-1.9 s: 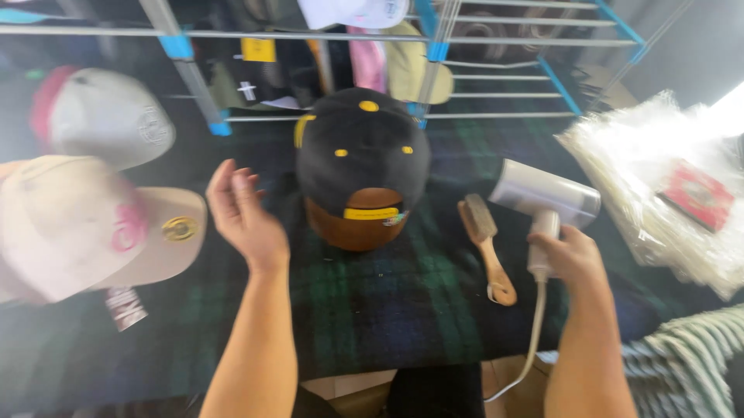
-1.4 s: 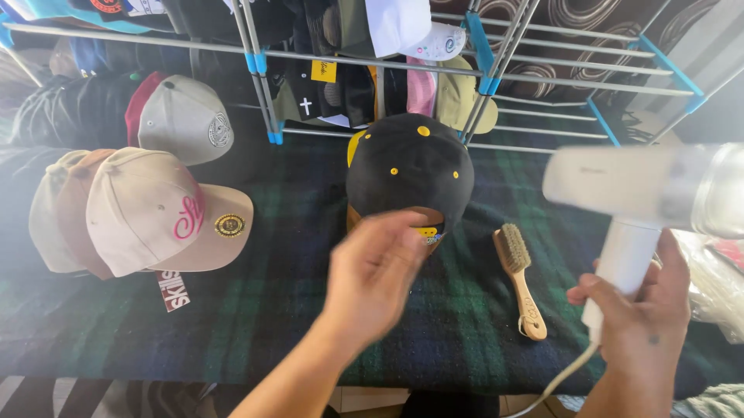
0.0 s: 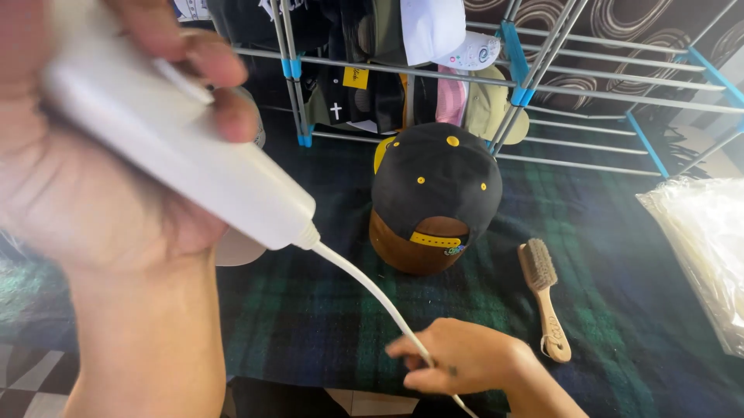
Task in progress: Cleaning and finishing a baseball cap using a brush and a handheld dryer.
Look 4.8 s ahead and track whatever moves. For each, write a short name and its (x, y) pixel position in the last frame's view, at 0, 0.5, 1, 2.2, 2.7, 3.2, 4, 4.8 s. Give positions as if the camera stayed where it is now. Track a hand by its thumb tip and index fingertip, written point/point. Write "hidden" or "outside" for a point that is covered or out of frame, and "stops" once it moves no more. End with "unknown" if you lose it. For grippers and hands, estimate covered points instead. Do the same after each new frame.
white handheld dryer: (145, 122) (229, 292) (276, 93) (236, 249) (312, 120) (390, 96) (323, 220) (312, 180)
left hand: (45, 33)/(141, 44) (261, 316)/(297, 300) (299, 139)/(302, 152) (265, 284)/(268, 228) (326, 165)/(322, 163) (378, 127)/(362, 117) (340, 236)/(344, 247) (323, 205)/(323, 228)
right hand: (409, 379)/(389, 344) (551, 362)/(561, 373) unknown

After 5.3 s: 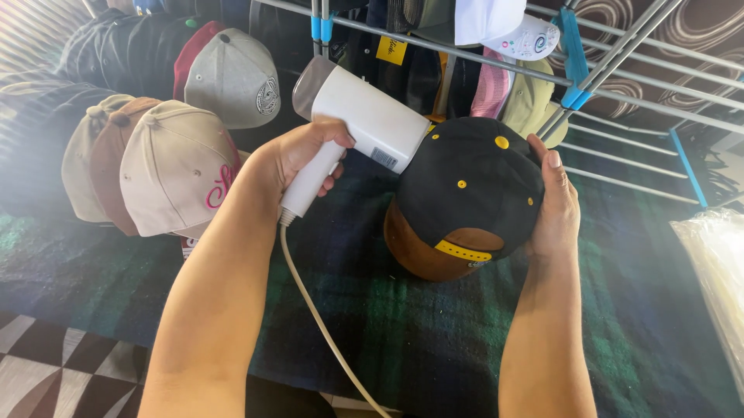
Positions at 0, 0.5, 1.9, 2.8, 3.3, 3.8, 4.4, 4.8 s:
white handheld dryer: (358, 118) (430, 62) (396, 63) (335, 103) (497, 76) (446, 72) (342, 196) (345, 245)
left hand: (351, 145)/(343, 158) (406, 100)/(388, 93) (384, 93)/(356, 103) (348, 158)/(325, 152) (469, 128)/(439, 102) (428, 125)/(399, 112) (349, 236)/(344, 214) (369, 278)/(363, 262)
right hand: (551, 152)/(529, 133) (559, 159)/(535, 150) (557, 165)/(541, 146) (554, 170)/(542, 148) (556, 171)/(543, 149) (556, 172)/(544, 149) (560, 174)/(540, 152) (558, 174)/(540, 155)

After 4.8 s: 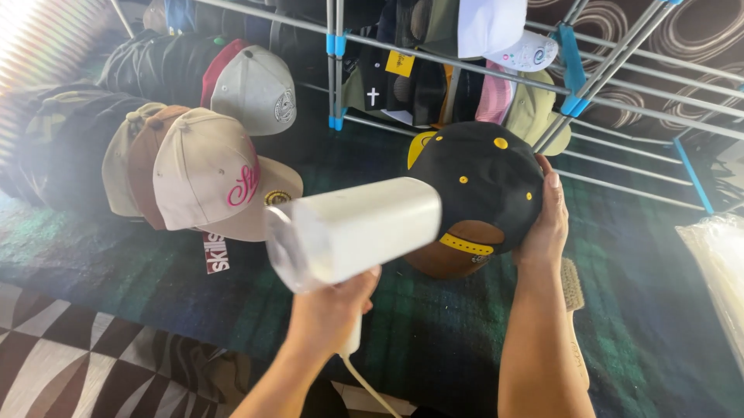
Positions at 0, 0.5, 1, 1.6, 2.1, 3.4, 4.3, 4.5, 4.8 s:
white handheld dryer: (355, 238) (355, 211) (337, 212) (355, 211) (337, 186) (461, 85) (356, 139) (549, 201) (665, 153)
left hand: (376, 269)/(370, 255) (375, 228)/(372, 244) (357, 232)/(352, 249) (375, 232)/(375, 241) (355, 211)/(348, 226) (430, 122)/(421, 105) (393, 200)/(386, 194) (554, 288)/(552, 241) (530, 267)/(528, 214)
right hand: (554, 173)/(538, 158) (556, 175)/(542, 154) (556, 177)/(542, 156) (556, 175)/(542, 154) (555, 177)/(542, 155) (555, 178)/(539, 158) (523, 265)/(505, 231) (536, 305)/(524, 241) (615, 218)/(607, 231)

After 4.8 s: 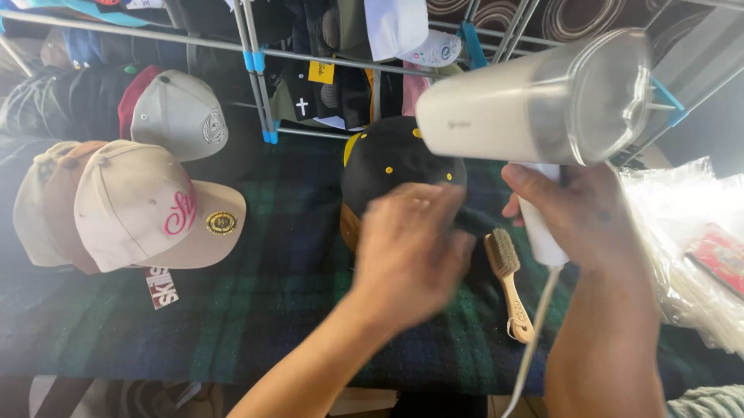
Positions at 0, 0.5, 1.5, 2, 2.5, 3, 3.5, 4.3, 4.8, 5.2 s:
white handheld dryer: (535, 114) (455, 85) (519, 169) (524, 248) (537, 166) (518, 177) (533, 157) (507, 162) (526, 237) (528, 212)
left hand: (450, 228)/(438, 183) (380, 218)/(343, 172) (378, 222)/(342, 178) (379, 222)/(342, 180) stops
right hand: (509, 174)/(508, 187) (468, 109)/(478, 112) (510, 219)/(517, 228) (515, 269)/(507, 264) (531, 198)/(527, 189) (529, 184)/(516, 201) (537, 198)/(533, 184) (522, 164)/(504, 191) (529, 259)/(512, 262) (535, 230)/(515, 240)

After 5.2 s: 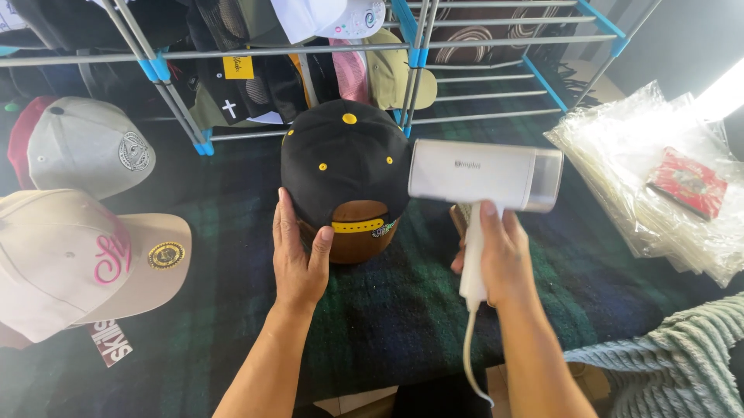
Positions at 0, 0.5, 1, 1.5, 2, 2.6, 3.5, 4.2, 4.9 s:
white handheld dryer: (482, 182) (462, 153) (484, 189) (498, 214) (426, 98) (455, 91) (462, 82) (457, 141) (479, 197)
right hand: (491, 202)/(475, 213) (475, 157)/(466, 180) (482, 214)/(479, 208) (493, 250)/(497, 228) (430, 146)/(439, 97) (471, 92)/(473, 125) (477, 109)/(473, 100) (476, 142)/(463, 173) (482, 225)/(477, 221)

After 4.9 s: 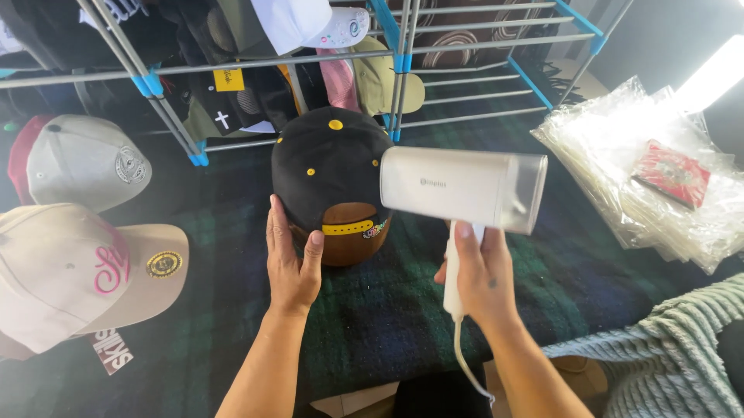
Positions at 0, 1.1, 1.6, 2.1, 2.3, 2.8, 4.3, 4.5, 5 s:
white handheld dryer: (463, 195) (434, 98) (369, 102) (442, 174) (437, 102) (379, 105) (479, 216) (494, 195) (457, 99)
right hand: (465, 221)/(462, 218) (445, 134)/(449, 122) (381, 150)/(396, 117) (459, 226)/(482, 220) (449, 153)/(466, 143) (395, 152)/(426, 149) (491, 258)/(500, 246) (497, 234)/(503, 260) (464, 119)/(461, 136)

